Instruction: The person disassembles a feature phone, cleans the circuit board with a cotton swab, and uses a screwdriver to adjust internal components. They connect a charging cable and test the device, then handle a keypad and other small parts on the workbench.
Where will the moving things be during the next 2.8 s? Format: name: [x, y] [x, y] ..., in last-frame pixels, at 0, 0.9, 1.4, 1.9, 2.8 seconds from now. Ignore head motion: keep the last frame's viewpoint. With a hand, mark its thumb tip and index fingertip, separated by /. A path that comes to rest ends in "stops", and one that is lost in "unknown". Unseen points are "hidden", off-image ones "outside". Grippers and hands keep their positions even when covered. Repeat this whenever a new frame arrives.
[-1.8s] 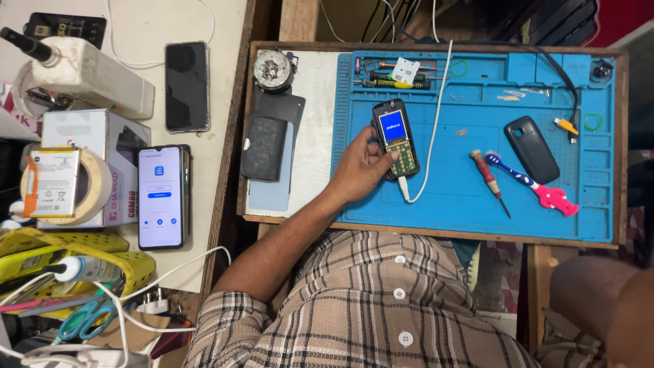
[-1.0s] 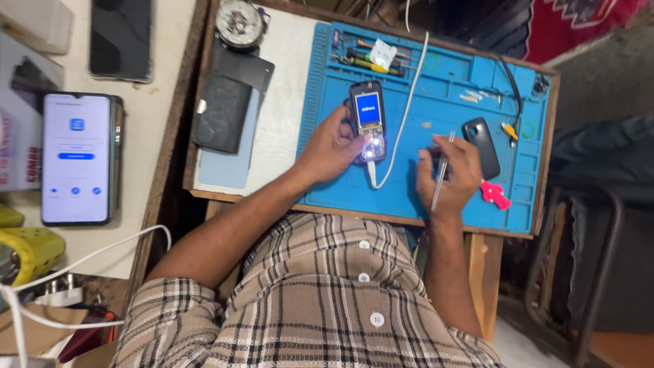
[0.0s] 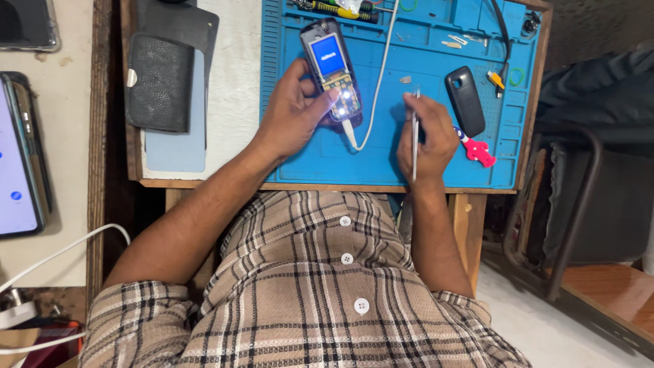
feature phone with exposed circuit board: [331, 72] [329, 71] [336, 71] [326, 81] [299, 107]
metal tweezers: [415, 136] [375, 154] stops
left hand: [335, 90]/[329, 66] [335, 96]/[303, 40] [337, 97]/[318, 56] [329, 97]/[304, 32] [286, 128]/[295, 74]
right hand: [413, 114]/[409, 96] [384, 33]/[397, 21] unknown

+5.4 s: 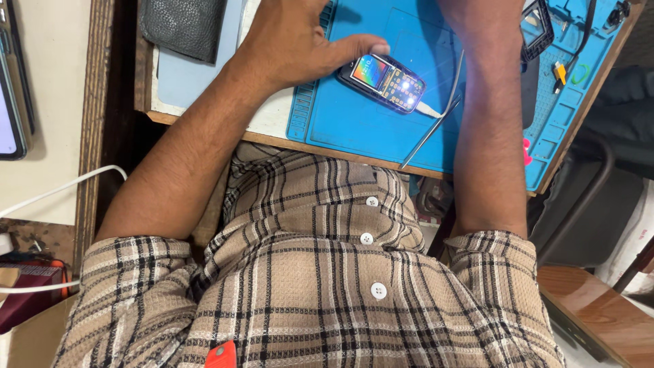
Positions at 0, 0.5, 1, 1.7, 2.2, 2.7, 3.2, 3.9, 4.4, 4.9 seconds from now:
metal tweezers: [429, 134] [429, 134] [429, 134] [429, 134] [429, 134] [429, 134] [429, 134] [560, 93] [508, 89] [494, 101]
white keypad dome sheet: hidden hidden hidden [420, 34] [425, 36] [412, 50] [401, 130] [394, 132] [396, 135] [406, 131]
black phone back cover: [529, 94] [529, 94] [529, 94] [529, 94] [529, 94] [529, 94] [529, 94] [529, 94] [529, 94] [545, 97]
left hand: [375, 52]/outside [372, 36]/[353, 5] [379, 34]/[367, 7] [395, 23]/[400, 20] [398, 32]/[399, 32] [394, 42]/[396, 32] [395, 120]/[400, 116] [377, 151]/[397, 124] [385, 160]/[403, 123] [391, 151]/[411, 120]

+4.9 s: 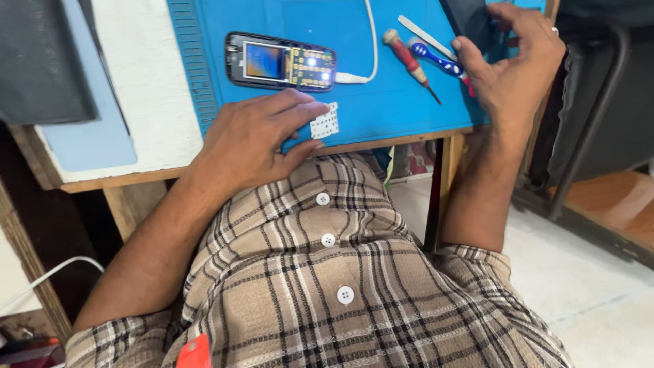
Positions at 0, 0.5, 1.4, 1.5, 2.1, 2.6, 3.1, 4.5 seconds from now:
black phone front housing with keypad: hidden hidden outside outside [482, 27] stops
black phone back cover: [472, 22] [562, 16] [459, 39] stops
right hand: [461, 50]/[491, 14] [545, 32]/[569, 17] outside outside [493, 42]/[512, 18] outside outside outside

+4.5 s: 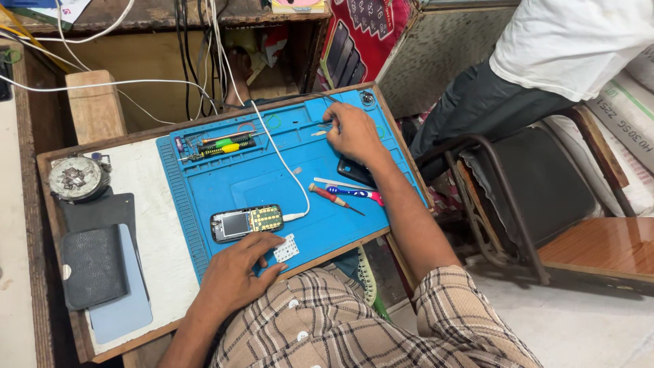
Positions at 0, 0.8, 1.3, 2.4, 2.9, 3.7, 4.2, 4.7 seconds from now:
thin metal needle: hidden [326, 126] [322, 125] [314, 237] [310, 235] [312, 229] [300, 245] hidden
left hand: [284, 268]/[284, 242] [282, 270]/[280, 245] [276, 266]/[275, 242] [287, 275]/[278, 248] [274, 283]/[266, 260] [279, 281]/[269, 256] [279, 280]/[271, 257] [273, 278]/[278, 266]
right hand: [335, 130]/[329, 118] [338, 136]/[335, 131] [328, 136]/[328, 130] [323, 234]/[322, 232] [318, 232]/[318, 232] [319, 229]/[319, 228] [305, 243]/[305, 241] [296, 250]/[294, 247]

